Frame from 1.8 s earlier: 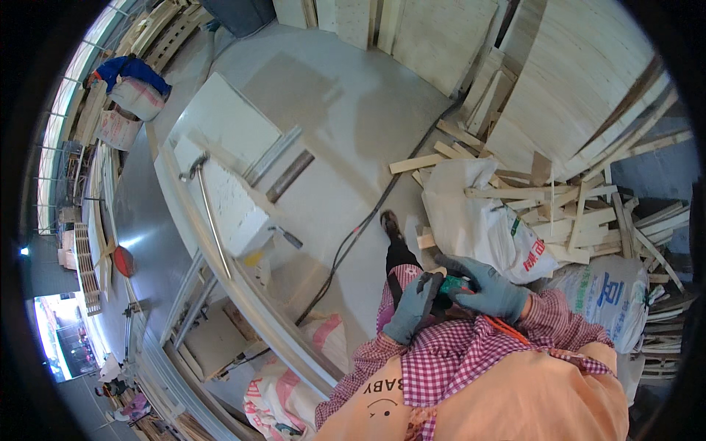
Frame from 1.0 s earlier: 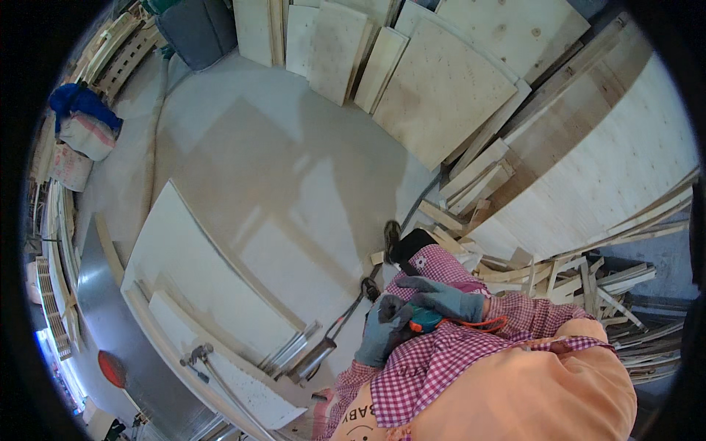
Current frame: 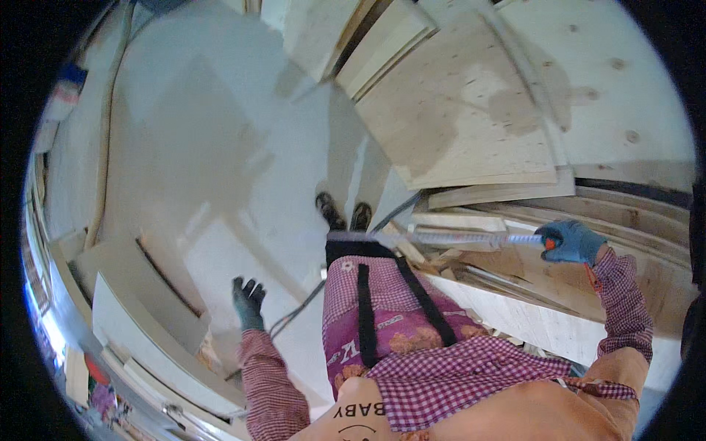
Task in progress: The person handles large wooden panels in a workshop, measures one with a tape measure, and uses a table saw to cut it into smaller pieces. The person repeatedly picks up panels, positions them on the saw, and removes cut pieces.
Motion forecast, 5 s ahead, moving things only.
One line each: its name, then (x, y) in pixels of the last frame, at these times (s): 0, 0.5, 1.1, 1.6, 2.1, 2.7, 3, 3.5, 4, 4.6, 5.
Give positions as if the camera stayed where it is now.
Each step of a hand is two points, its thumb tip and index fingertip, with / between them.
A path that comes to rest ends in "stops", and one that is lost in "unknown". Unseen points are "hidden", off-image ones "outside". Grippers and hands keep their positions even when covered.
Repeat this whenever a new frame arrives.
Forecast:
green and orange tape measure: (549, 239) (504, 152) (522, 116) (558, 110) (558, 104) (554, 104) (523, 161) (479, 230) (488, 228) (457, 206) (431, 189)
left hand: (241, 283)/(242, 277) (312, 325)/(316, 323) (307, 317)/(313, 311) (296, 291)/(300, 290) (291, 289)/(296, 287) (291, 290)/(297, 288) (297, 296)/(302, 291) (306, 326)/(307, 319) (281, 311)/(282, 301) (273, 318)/(278, 312) (268, 311)/(271, 300)
right hand: (543, 256)/(542, 236) (500, 159)/(507, 149) (520, 126)/(522, 112) (553, 120)/(554, 105) (554, 114)/(553, 98) (553, 115)/(551, 100) (520, 174)/(528, 165) (473, 243)/(482, 232) (476, 238)/(488, 230) (444, 229)/(451, 224) (443, 234)/(444, 227)

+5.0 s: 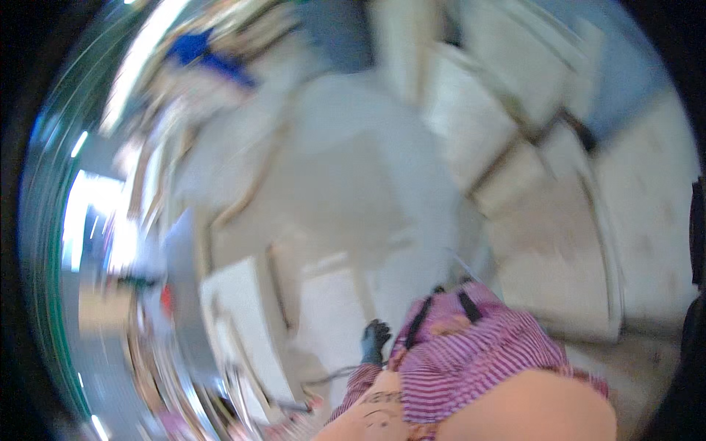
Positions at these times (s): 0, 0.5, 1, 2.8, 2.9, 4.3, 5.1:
green and orange tape measure: (506, 281) (486, 259) (329, 387) outside outside outside outside
left hand: (371, 325)/(375, 321) (397, 402)/(398, 396) (382, 430)/(382, 425) outside outside outside outside
right hand: (508, 318)/(512, 315) (474, 261)/(473, 252) (317, 392)/(307, 371) outside outside outside outside

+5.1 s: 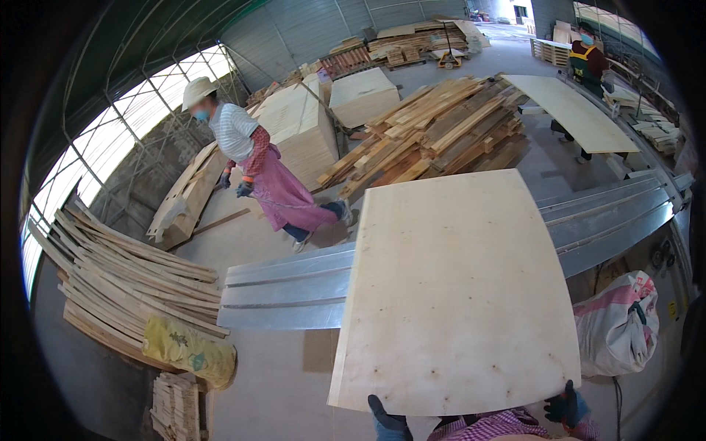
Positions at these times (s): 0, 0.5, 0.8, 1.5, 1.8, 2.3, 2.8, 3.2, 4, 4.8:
green and orange tape measure: (557, 409) (472, 386) (469, 387) (353, 328) (350, 321) (369, 313) hidden hidden hidden (297, 274)
square knotty plywood panel: (458, 289) (344, 294) (336, 289) (284, 305) (297, 296) (312, 282) (319, 269) (361, 253) (343, 235) (350, 229)
left hand: (369, 399)/(382, 384) (297, 391)/(306, 380) (320, 389)/(330, 381) (316, 423)/(327, 415) outside (245, 410)/(249, 404) (213, 352)/(221, 351) (198, 308)/(205, 309) (220, 236)/(226, 240) (291, 165)/(296, 170)
right hand: (571, 382)/(548, 399) (478, 360)/(463, 378) (465, 368)/(457, 378) (352, 339)/(348, 314) (345, 319)/(343, 300) (368, 312)/(367, 294) (361, 316)/(365, 299) (381, 329)/(396, 326) (309, 319)/(320, 318) (299, 273)/(300, 276)

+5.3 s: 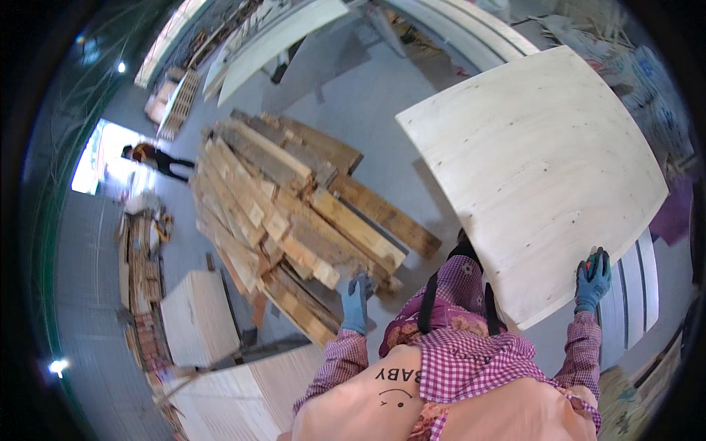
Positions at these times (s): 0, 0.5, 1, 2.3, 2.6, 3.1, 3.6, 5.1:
green and orange tape measure: (588, 266) (588, 280) (542, 192) hidden hidden hidden hidden hidden
square knotty plywood panel: (541, 176) (545, 166) (556, 154) (575, 62) stops
large rectangular plywood panel with a darker stripe: (276, 42) (276, 42) (276, 42) (276, 42) (276, 42) (303, 33) (345, 13) (302, 7)
left hand: (363, 276)/(366, 273) (416, 120)/(403, 106) (425, 135)/(427, 146) (308, 49)/(315, 52) (294, 57)/(305, 57) (288, 57)/(300, 56) (287, 57)/(297, 58) outside
right hand: (586, 264)/(602, 249) (587, 280)/(604, 269) (538, 196)/(557, 185) (404, 19)/(412, 17) (361, 16)/(369, 18) (362, 20)/(368, 26) outside outside

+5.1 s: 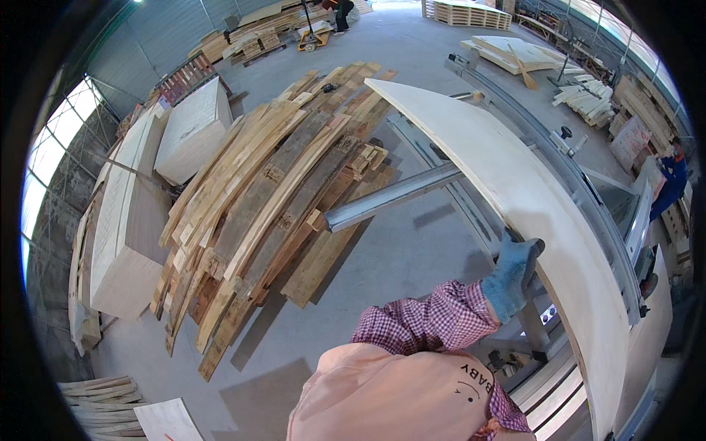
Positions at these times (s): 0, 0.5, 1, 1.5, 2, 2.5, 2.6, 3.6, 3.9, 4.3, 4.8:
large rectangular plywood panel with a darker stripe: (535, 209) (538, 270) (560, 313) (545, 307) (557, 304) (556, 305) (558, 304) (561, 275) (549, 222) (537, 187) (542, 190)
metal flip stop of the saw fence: (578, 144) (578, 144) (578, 144) (578, 144) (578, 144) (578, 144) (578, 144) (578, 144) (578, 144) (568, 134) (561, 137)
left hand: (544, 235)/(538, 228) (458, 262)/(470, 268) (470, 305)/(473, 315) (486, 330)/(489, 346) (447, 299)/(457, 309) (423, 251)/(429, 265) (426, 254)/(440, 269) (446, 222)/(445, 215) (457, 237)/(462, 226) (468, 238)/(472, 229) (470, 245)/(475, 233)
right hand: (593, 417)/(590, 419) (567, 439)/(562, 440) outside outside outside outside outside (615, 347)/(619, 346) (588, 161)/(589, 163) (581, 131)/(581, 135) (548, 162)/(554, 162)

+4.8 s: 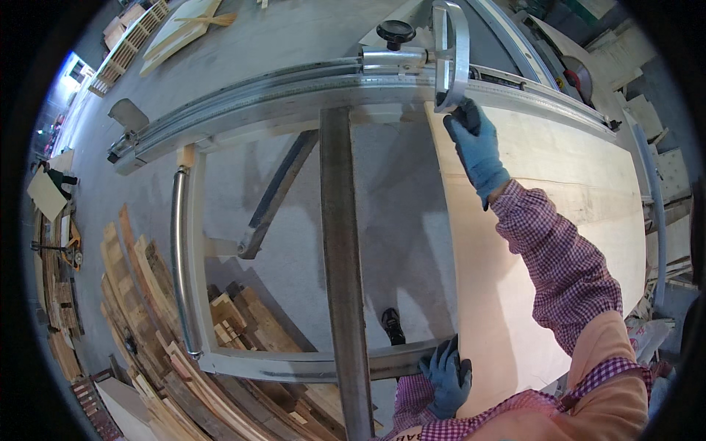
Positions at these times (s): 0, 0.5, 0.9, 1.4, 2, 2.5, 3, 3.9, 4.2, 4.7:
large rectangular plywood panel with a darker stripe: (529, 254) (553, 259) (540, 262) (544, 261) (544, 266) (566, 264) (555, 248) (558, 249) (568, 250) (589, 260)
metal flip stop of the saw fence: (451, 55) (444, 79) stops
left hand: (469, 367)/(458, 349) (457, 362)/(451, 344) (441, 361)/(433, 345) (443, 354)/(441, 344) (433, 358)/(428, 350) (454, 410)/(447, 405) (500, 385)/(518, 366) (508, 385)/(514, 366) (517, 384)/(515, 363) (520, 375)/(521, 356)
right hand: (449, 120)/(451, 103) (467, 177)/(462, 144) (588, 301)/(599, 287) (579, 349)/(570, 349) (567, 360)/(553, 355) (601, 342)/(595, 343) (615, 308)/(610, 308) (620, 303)/(608, 300) (619, 303)/(608, 299) (575, 361)/(592, 328)

